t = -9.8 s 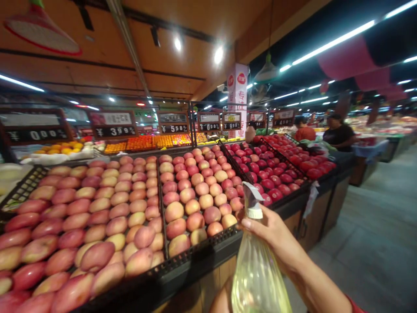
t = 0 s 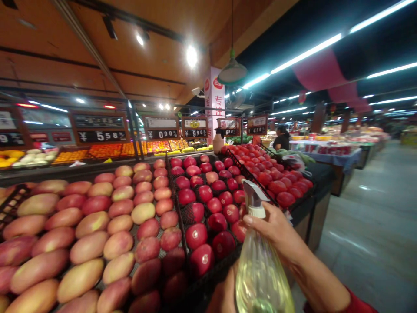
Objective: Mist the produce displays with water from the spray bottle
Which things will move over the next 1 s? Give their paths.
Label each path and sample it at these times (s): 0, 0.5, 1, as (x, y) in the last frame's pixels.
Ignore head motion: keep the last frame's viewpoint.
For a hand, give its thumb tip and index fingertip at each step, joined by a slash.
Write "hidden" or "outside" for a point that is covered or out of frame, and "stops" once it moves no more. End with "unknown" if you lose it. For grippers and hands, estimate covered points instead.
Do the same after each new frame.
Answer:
clear yellowish spray bottle: (259, 263) (288, 257) (295, 275)
right hand: (240, 215)/(245, 214) (269, 207)/(269, 205) (277, 219)/(278, 218)

